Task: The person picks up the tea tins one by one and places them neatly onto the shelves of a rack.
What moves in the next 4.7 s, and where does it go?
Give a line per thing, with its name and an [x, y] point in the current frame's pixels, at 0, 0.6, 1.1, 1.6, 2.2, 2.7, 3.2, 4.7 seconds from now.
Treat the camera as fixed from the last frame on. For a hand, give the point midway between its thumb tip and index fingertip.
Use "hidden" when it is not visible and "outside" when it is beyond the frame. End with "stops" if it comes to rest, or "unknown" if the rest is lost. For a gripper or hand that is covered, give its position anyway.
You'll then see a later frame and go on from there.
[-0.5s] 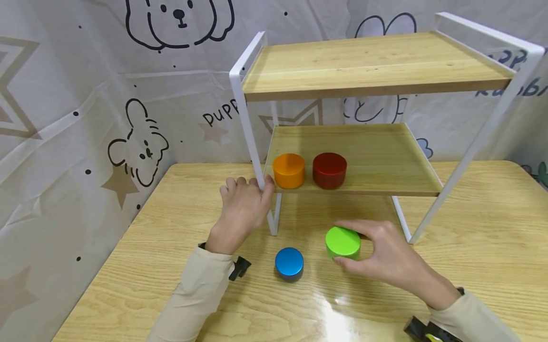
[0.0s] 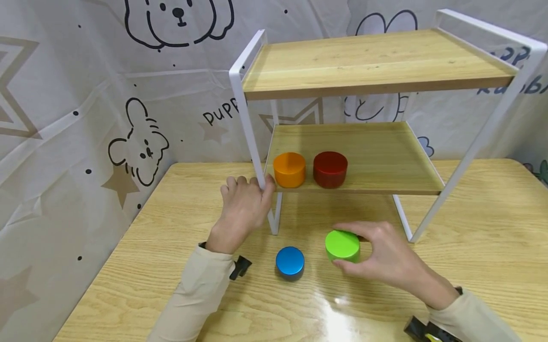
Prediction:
green round tea tin: [342, 247] [345, 245] [346, 243] [354, 234] [369, 203] [380, 181] [379, 168] [374, 169]
right hand: [332, 244] [336, 243] [336, 241] [343, 233] [358, 201] [368, 179] [367, 166] [361, 165]

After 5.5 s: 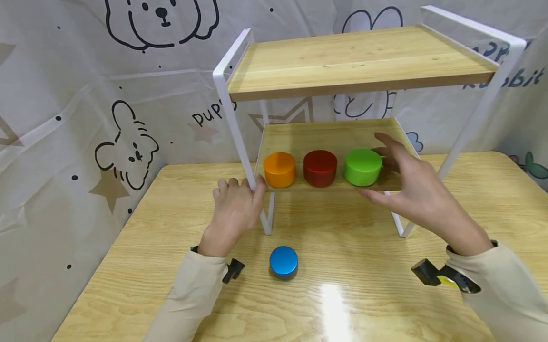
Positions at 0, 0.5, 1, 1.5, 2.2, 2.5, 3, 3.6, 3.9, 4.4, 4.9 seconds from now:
right hand: [364, 164] [370, 160] [368, 159] [363, 158] [371, 165] [373, 171] [379, 180] [364, 195] [357, 200] [330, 219] [303, 241]

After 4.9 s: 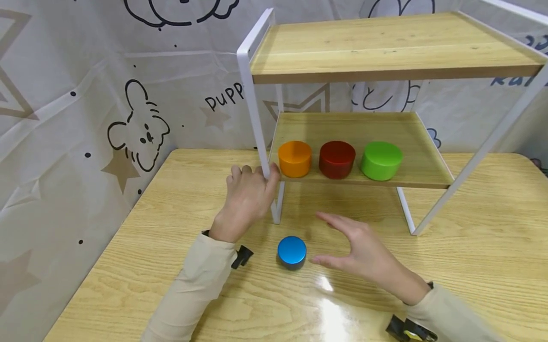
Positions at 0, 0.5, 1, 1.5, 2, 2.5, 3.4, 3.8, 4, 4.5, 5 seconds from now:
blue round tea tin: [292, 253] [292, 253] [292, 253] [293, 252] [293, 251] [294, 251] [298, 246] [297, 246] [298, 245] [304, 246] [317, 239]
right hand: [314, 234] [305, 235] [295, 242] [285, 249] unknown

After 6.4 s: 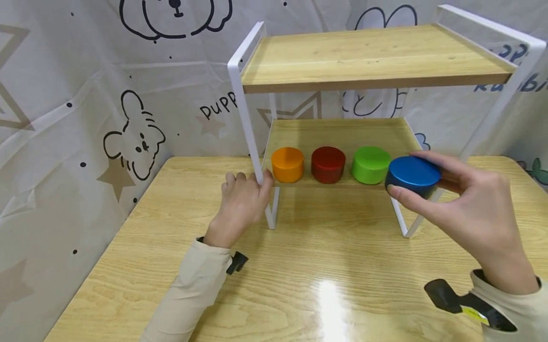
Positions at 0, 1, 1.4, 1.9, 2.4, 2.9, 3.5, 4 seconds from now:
blue round tea tin: [413, 179] [423, 171] [415, 171] stops
right hand: [398, 176] [409, 165] [403, 167] [408, 156] [400, 162] [404, 170] [410, 170] [419, 168]

